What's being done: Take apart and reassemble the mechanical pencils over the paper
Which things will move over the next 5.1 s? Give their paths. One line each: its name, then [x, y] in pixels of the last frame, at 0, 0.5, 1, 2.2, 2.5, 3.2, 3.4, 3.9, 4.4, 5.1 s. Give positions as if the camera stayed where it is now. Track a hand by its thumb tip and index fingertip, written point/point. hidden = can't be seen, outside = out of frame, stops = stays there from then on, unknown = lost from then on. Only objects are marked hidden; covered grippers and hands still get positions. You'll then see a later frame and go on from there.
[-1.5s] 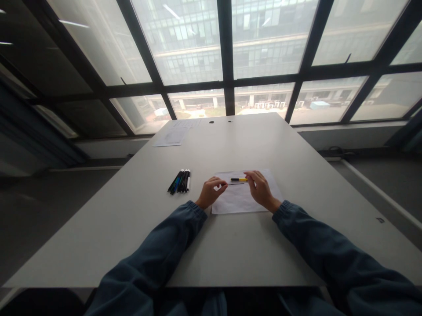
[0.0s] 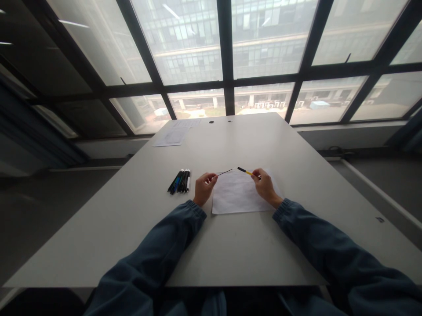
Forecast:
yellow pen with black grip: [249, 173] [254, 171] [252, 174] [249, 176] [249, 176] [242, 183] stops
thin pen refill: [223, 173] [224, 173] [225, 174] [226, 177] [227, 177] [229, 183] [229, 183] hidden hidden hidden
left hand: [217, 177]/[217, 178] [218, 178]/[218, 178] [219, 178]/[219, 179] [221, 179]/[221, 180] [221, 179]/[221, 180] [226, 184]/[227, 184] [227, 184]/[228, 185] stops
right hand: [252, 175]/[253, 176] [254, 172]/[252, 167] [252, 174]/[249, 173] [249, 178]/[247, 177] [249, 178]/[247, 177] [242, 184]/[240, 183] [240, 185]/[238, 184] stops

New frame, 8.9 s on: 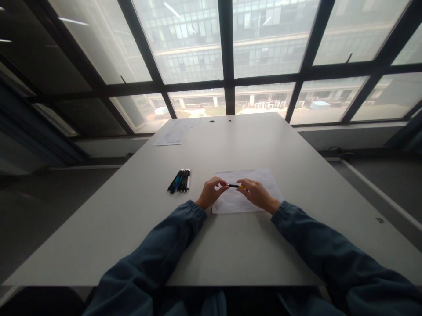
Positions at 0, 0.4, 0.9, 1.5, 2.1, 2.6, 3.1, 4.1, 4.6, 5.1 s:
yellow pen with black grip: [240, 187] [239, 187] [239, 186] [239, 186] [239, 186] [240, 187] [239, 186] [239, 187] [238, 180] [252, 180]
left hand: [229, 186]/[227, 186] [229, 187]/[227, 186] [228, 185]/[225, 188] [229, 186]/[227, 185] [229, 186]/[227, 182] [228, 185]/[226, 186] [229, 185]/[227, 187] [229, 187]/[229, 188] [225, 184]/[225, 183] [222, 180]/[226, 187]
right hand: [239, 189]/[237, 184] [239, 188]/[240, 189] [239, 188]/[240, 189] [239, 188]/[240, 189] [240, 187]/[240, 188] [239, 189]/[240, 188] [239, 188]/[240, 188] [239, 188]/[241, 190] [245, 178]/[243, 176] [258, 166]/[255, 172]

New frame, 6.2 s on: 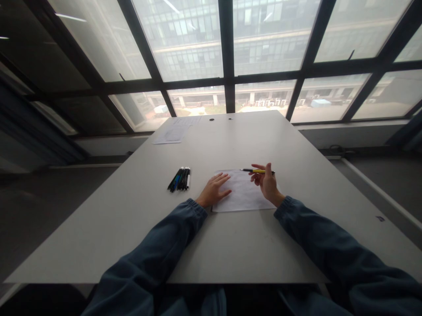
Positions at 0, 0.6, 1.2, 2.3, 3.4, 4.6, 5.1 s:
yellow pen with black grip: [258, 171] [258, 175] [254, 176] [244, 181] [262, 163] [289, 163] [288, 163]
left hand: [230, 191]/[231, 177] [232, 194]/[233, 182] [232, 193]/[233, 182] [238, 198]/[246, 191] [235, 197]/[239, 183] [232, 195]/[234, 183] unknown
right hand: [268, 163]/[253, 167] [246, 175]/[248, 180] [244, 178]/[247, 180] [246, 182]/[237, 176] [261, 165]/[259, 167] [287, 163]/[290, 165] [286, 162]/[289, 164]

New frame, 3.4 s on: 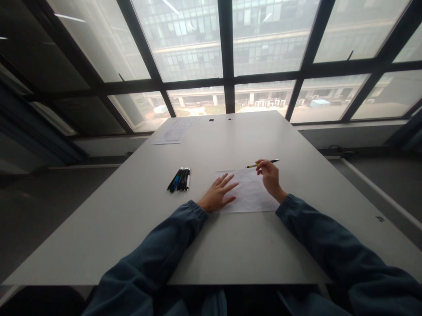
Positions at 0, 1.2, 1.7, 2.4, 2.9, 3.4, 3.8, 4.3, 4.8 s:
yellow pen with black grip: [262, 164] [288, 164] stops
right hand: [261, 166]/[259, 168] [287, 164]/[290, 166] [286, 163]/[289, 165] [268, 163]/[264, 159] [247, 186]/[243, 179] stops

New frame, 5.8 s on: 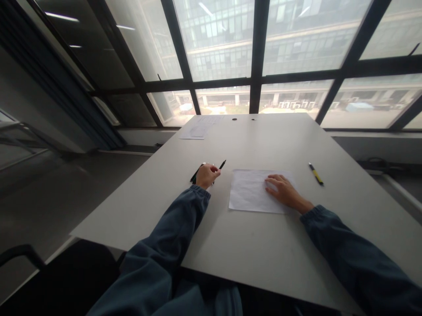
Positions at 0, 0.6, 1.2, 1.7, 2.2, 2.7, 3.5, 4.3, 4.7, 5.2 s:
black pen: [219, 169] [247, 174] [253, 174] [258, 176] stops
left hand: [220, 170]/[218, 172] [247, 174]/[247, 177] [247, 173]/[245, 167] [244, 177]/[245, 173] stops
right hand: [268, 188]/[264, 181] [263, 184]/[259, 181] [263, 181]/[260, 178] [273, 178]/[272, 176] [275, 176]/[275, 175] stops

